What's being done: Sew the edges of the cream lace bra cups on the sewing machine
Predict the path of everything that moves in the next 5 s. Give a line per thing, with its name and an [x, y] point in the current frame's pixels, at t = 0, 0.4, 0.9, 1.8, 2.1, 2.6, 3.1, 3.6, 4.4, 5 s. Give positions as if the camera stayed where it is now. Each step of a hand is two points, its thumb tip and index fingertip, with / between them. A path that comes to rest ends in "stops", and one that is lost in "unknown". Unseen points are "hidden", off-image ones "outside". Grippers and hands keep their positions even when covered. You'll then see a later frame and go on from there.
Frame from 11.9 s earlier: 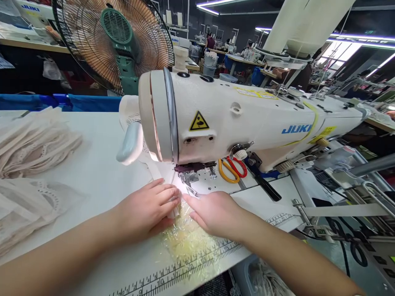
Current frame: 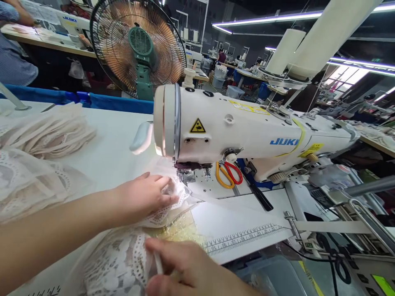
cream lace bra piece: [133, 238] [143, 244] [138, 243] [138, 217] [139, 211] [137, 202] [139, 199] [144, 211] [157, 203] [159, 200]
left hand: [154, 203]/[176, 201] [167, 228]/[173, 236] [167, 223]/[184, 223] [167, 192]/[177, 193] [165, 187]/[176, 189] [162, 175]/[174, 179] [160, 199]/[160, 202] [162, 179]/[155, 186] [157, 190]/[168, 185] unknown
right hand: [143, 294]/[137, 275] [201, 217]/[187, 214] [194, 220]/[186, 219] [192, 198]/[188, 201] [191, 198]/[189, 202] [192, 196]/[189, 200] [190, 207]/[186, 213] [158, 227]/[158, 234] [183, 206]/[187, 217] [181, 200]/[184, 209]

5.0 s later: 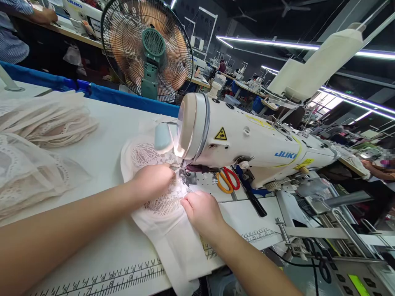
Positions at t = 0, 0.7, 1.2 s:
cream lace bra piece: [162, 200] [165, 193] [165, 189]
right hand: [183, 201]/[187, 210] [193, 216]/[185, 211] [191, 211]/[184, 206]

